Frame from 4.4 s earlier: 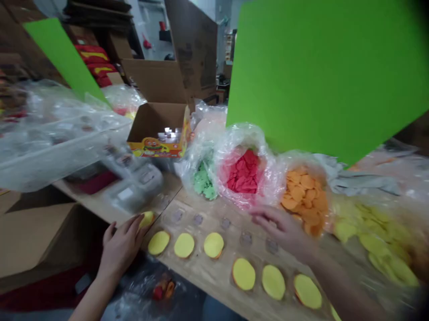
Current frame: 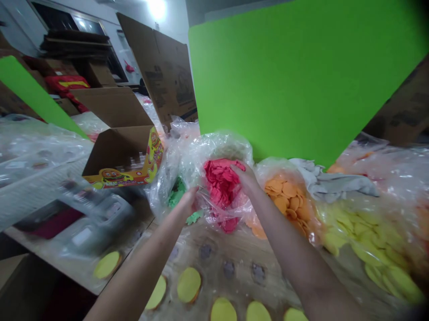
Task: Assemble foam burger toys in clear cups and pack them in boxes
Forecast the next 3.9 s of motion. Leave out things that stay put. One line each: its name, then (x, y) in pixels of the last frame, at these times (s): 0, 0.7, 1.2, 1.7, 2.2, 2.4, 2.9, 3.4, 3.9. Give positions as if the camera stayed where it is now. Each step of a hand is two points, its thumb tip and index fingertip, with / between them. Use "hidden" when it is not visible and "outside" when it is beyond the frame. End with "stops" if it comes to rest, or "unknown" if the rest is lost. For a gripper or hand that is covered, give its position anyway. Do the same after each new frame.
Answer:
handful of red foam slices: (223, 177) (222, 180) (225, 195) (258, 275) (203, 231) (201, 233) (298, 311) outside outside
left hand: (203, 186)/(204, 188) (206, 205)/(195, 193) (207, 186)/(224, 180) (245, 254)/(253, 245) (197, 228)/(207, 213) (194, 230)/(207, 215) (281, 287)/(290, 268) outside outside
right hand: (230, 169)/(233, 163) (227, 157)/(230, 156) (240, 183)/(239, 174) (279, 268)/(266, 242) (235, 178)/(234, 177) (223, 178)/(223, 174) outside/(306, 303) outside unknown

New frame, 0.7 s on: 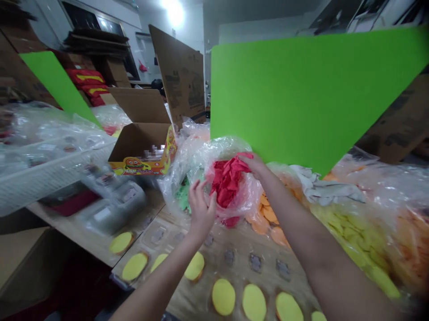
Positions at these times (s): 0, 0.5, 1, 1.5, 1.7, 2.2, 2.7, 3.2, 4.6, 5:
handful of red foam slices: (230, 176) (233, 187) (259, 249) (212, 217) (210, 218) (290, 280) outside outside outside outside
left hand: (218, 193)/(208, 183) (219, 178)/(233, 175) (248, 236)/(255, 230) (208, 213)/(215, 202) (205, 214)/(215, 204) (277, 261)/(285, 250) outside outside outside outside
right hand: (236, 156)/(238, 155) (247, 178)/(246, 171) (278, 241)/(268, 222) (243, 173)/(242, 173) (232, 173)/(232, 170) (300, 291)/(296, 274) outside outside outside outside

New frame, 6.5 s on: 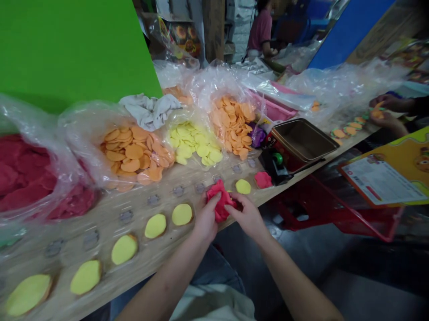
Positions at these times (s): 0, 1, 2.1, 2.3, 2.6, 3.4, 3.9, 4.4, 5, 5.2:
handful of red foam slices: (219, 201) (236, 218) (244, 212) (223, 219) (210, 224) (208, 235) (208, 235) (221, 221) (229, 235) (224, 236)
red foam slice: hidden hidden hidden hidden hidden (226, 213) (236, 196) (229, 199) stops
left hand: (220, 192)/(215, 187) (242, 209)/(238, 191) (246, 209)/(243, 196) (227, 212)/(228, 205) (209, 210)/(216, 207) (215, 216)/(220, 212) (219, 215)/(217, 208) (228, 222)/(216, 197) (231, 231)/(225, 210) (230, 231)/(225, 206)
right hand: (228, 205)/(228, 195) (249, 181)/(246, 178) (256, 201)/(249, 187) (231, 205)/(230, 197) (226, 213)/(223, 209) (235, 202)/(238, 198) (241, 189)/(243, 182) (231, 197)/(230, 192) stops

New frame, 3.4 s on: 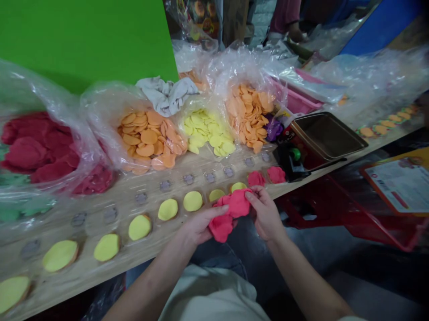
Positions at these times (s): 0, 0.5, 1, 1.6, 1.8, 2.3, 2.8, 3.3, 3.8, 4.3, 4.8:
handful of red foam slices: (221, 223) (220, 222) (232, 211) (239, 225) (235, 225) (223, 225) (210, 226) (205, 228) (210, 237) (203, 236) (194, 227)
red foam slice: (239, 203) (249, 187) (242, 190) (238, 192) (238, 189) (237, 190) (236, 189) (235, 193) stops
red foam slice: hidden hidden hidden hidden hidden hidden hidden (219, 213) (221, 205) (211, 198) (211, 197)
left hand: (229, 205)/(233, 201) (232, 204)/(229, 197) (240, 212)/(228, 187) (241, 221)/(236, 200) (240, 221)/(236, 197) (242, 221)/(242, 198) (213, 215)/(218, 210) (211, 222)/(214, 216) (203, 217)/(216, 217) (203, 233)/(207, 200) (202, 226)/(211, 204)
right hand: (249, 194)/(251, 190) (256, 182)/(257, 174) (244, 189)/(242, 184) (244, 188)/(242, 186) (246, 188)/(243, 184) (253, 197)/(244, 183) (248, 208)/(238, 193) (224, 204)/(224, 206) (228, 196)/(226, 195) (217, 191)/(213, 188) (228, 201)/(218, 189)

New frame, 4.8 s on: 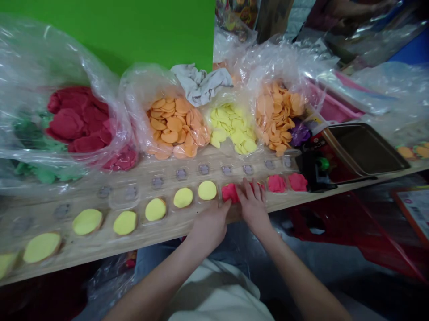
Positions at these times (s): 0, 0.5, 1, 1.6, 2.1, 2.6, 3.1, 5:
handful of red foam slices: (214, 219) (207, 208) (188, 206) hidden hidden hidden hidden hidden
red foam slice: hidden hidden hidden hidden hidden (168, 208) (168, 200) (146, 207)
left hand: (220, 220)/(230, 200) (204, 202)/(208, 195) (188, 204)/(193, 192) (192, 209)/(201, 191) (184, 212)/(196, 193) (170, 200)/(170, 187) (169, 221)/(173, 204) (83, 150)/(72, 141)
right hand: (246, 200)/(238, 186) (235, 205)/(232, 188) (207, 185)/(208, 184) (213, 206)/(212, 192) (208, 210)/(205, 197) (183, 197)/(184, 196) (190, 199)/(185, 189) (191, 209)/(174, 213)

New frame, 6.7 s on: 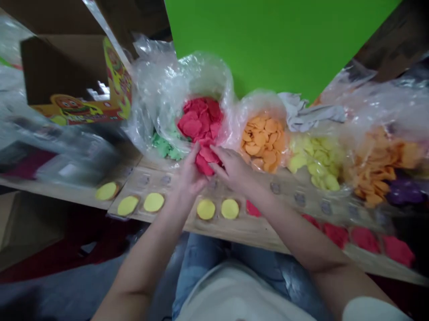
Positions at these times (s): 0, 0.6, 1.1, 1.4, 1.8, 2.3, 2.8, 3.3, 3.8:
handful of red foam slices: (206, 160) (197, 230) (234, 238) (233, 233) (211, 239) (175, 237) (185, 231) (193, 225) (187, 235)
red foam slice: hidden hidden hidden hidden (214, 221) (201, 209) (201, 207) (197, 211) (198, 214)
left hand: (200, 143)/(215, 144) (204, 226)/(206, 223) (227, 245)/(235, 229) (227, 239)/(234, 224) (218, 237)/(225, 233) (181, 238)/(186, 218) (191, 233)/(203, 214) (192, 240)/(206, 223) (192, 234)/(192, 227)
right hand: (211, 163)/(207, 149) (234, 205)/(231, 201) (251, 216)/(243, 202) (244, 221)/(236, 204) (231, 219)/(229, 206) (203, 204)/(200, 198) (220, 222)/(210, 207) (213, 216)/(200, 202) (217, 222)/(202, 209)

